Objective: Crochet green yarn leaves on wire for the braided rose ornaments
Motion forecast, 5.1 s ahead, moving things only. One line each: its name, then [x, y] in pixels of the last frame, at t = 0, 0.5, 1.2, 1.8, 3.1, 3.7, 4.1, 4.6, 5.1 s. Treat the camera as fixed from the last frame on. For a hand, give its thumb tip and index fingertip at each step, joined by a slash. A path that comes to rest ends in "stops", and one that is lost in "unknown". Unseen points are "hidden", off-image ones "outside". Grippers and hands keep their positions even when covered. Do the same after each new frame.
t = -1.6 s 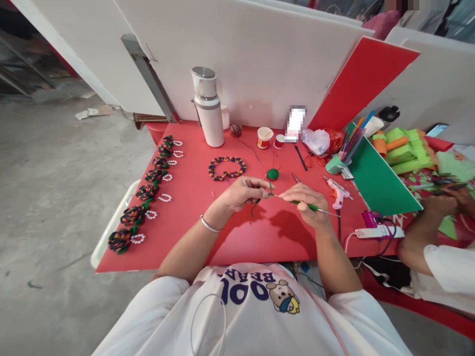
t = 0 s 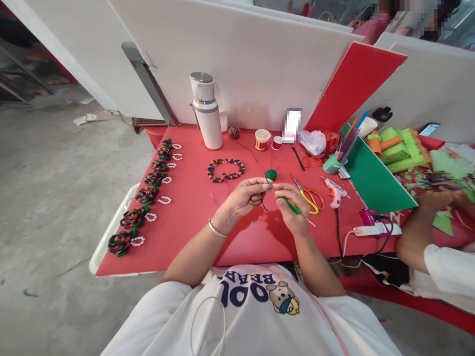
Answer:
green-handled crochet hook: [292, 206] [293, 205] [288, 206] [283, 207] [289, 208] [290, 207] [298, 205] [305, 203] [298, 200]
left hand: [271, 187]/[270, 184] [266, 182]/[260, 188] [270, 187]/[272, 186] [267, 185]/[270, 185] [269, 188]/[271, 189] [268, 187]/[269, 189] [268, 189]/[267, 193] [270, 194]/[266, 195] [270, 194]/[270, 199]
right hand: [277, 200]/[275, 195] [278, 197]/[275, 192] [272, 200]/[275, 191] [269, 198]/[270, 190] [274, 199]/[274, 194] [273, 199]/[274, 193] [281, 200]/[280, 196] [288, 198]/[286, 198] [286, 198]/[285, 193]

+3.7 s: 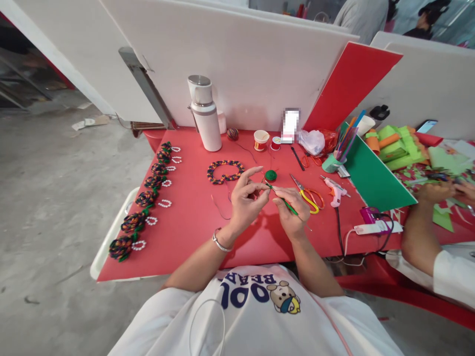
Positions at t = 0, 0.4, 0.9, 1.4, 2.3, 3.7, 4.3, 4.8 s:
green-handled crochet hook: [290, 208] [298, 205] [305, 203] [298, 200] [301, 206] [300, 202] [296, 185] [297, 184]
green crocheted leaf on wire: [269, 188] [269, 190] [268, 192] [271, 195] [280, 194] [287, 186] [281, 180] [282, 181]
left hand: [268, 188]/[269, 189] [268, 190]/[267, 194] [270, 195]/[266, 196] [270, 195]/[271, 199] [281, 194]/[271, 167] [289, 189]/[275, 155] [282, 181]/[275, 157] [283, 185]/[275, 154]
right hand: [273, 200]/[274, 194] [281, 200]/[280, 196] [288, 199]/[286, 198] [287, 199]/[285, 194] [287, 200]/[286, 196] [289, 193]/[289, 187] [299, 183]/[291, 181] [302, 181]/[293, 180]

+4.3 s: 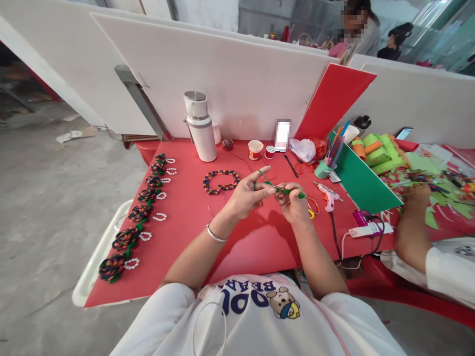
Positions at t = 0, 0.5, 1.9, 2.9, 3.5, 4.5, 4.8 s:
green-handled crochet hook: [292, 193] [293, 192] [292, 192] [296, 192] [296, 202] [285, 217] [287, 217]
green crocheted leaf on wire: [277, 189] [278, 190] [271, 197] [272, 199] [266, 193] stops
left hand: [278, 190]/[270, 166] [279, 194]/[270, 164] [273, 197]/[269, 176] [272, 199]/[267, 178] [270, 193]/[258, 172] [274, 194]/[261, 172] [273, 196]/[263, 175]
right hand: [294, 191]/[287, 189] [297, 189]/[288, 188] [293, 187]/[284, 191] [294, 190]/[287, 199] [280, 198]/[275, 201] [273, 204]/[270, 198] [271, 207]/[271, 201]

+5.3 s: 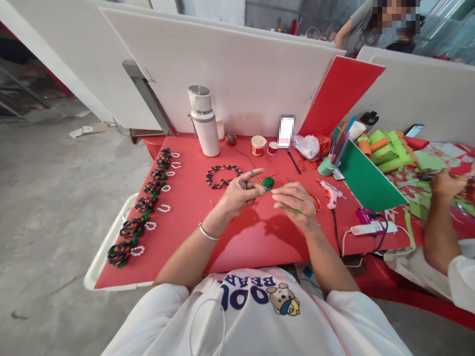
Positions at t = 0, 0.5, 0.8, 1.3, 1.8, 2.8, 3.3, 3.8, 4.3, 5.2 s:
green-handled crochet hook: [294, 209] [298, 207] [302, 202] [294, 202] [296, 203] [295, 201] [292, 206] [293, 203] [298, 204] [289, 199]
left hand: [269, 191]/[263, 170] [266, 192]/[263, 171] [267, 193]/[267, 174] [272, 192]/[270, 172] [276, 192]/[271, 171] [277, 194]/[275, 172] [276, 187]/[270, 167] [271, 193]/[272, 174] [269, 194]/[272, 176] [273, 190]/[270, 167]
right hand: [274, 204]/[271, 198] [276, 205]/[272, 201] [284, 202]/[279, 199] [279, 197]/[274, 194] [283, 198]/[277, 194] [284, 202]/[277, 194] [279, 198]/[276, 190] [278, 206]/[273, 197] [283, 209]/[276, 199] [287, 196]/[278, 191]

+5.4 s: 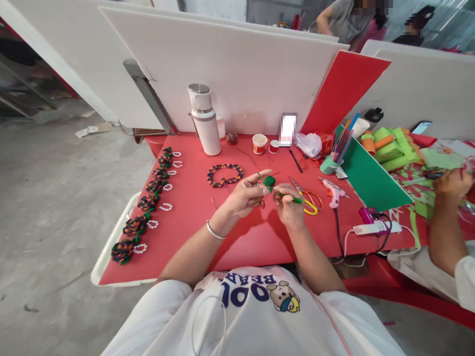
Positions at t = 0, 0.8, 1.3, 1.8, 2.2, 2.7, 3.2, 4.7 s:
green-handled crochet hook: [292, 199] [296, 202] [300, 206] [303, 201] [298, 202] [285, 208] [296, 194] [302, 189]
green crocheted leaf on wire: [269, 189] [266, 192] [264, 195] [267, 199] [272, 192] [274, 189] [273, 189] [272, 193]
left hand: [271, 192]/[273, 172] [266, 194]/[271, 176] [265, 196]/[272, 178] [268, 202]/[278, 187] [275, 194]/[276, 178] [279, 192]/[275, 172] [273, 191]/[273, 176] [271, 193]/[270, 180]
right hand: [285, 199]/[277, 194] [282, 204]/[277, 198] [281, 210]/[277, 202] [288, 211]/[282, 204] [284, 199]/[280, 193] [273, 198]/[273, 191] [289, 194]/[281, 191] [291, 189]/[283, 196]

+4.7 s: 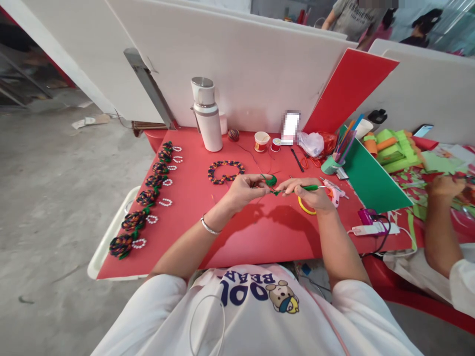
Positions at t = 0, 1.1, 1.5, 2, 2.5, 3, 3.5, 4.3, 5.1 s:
green-handled crochet hook: [305, 188] [301, 207] [309, 201] [297, 201] [294, 202] [292, 205] [294, 202] [303, 204] [307, 209]
right hand: [294, 188]/[286, 195] [282, 205]/[275, 198] [299, 200]/[289, 202] [286, 197]/[277, 193] [282, 200]/[277, 190] [281, 198]/[275, 191] [278, 200]/[276, 193] [283, 206]/[282, 198] [288, 208]/[286, 200]

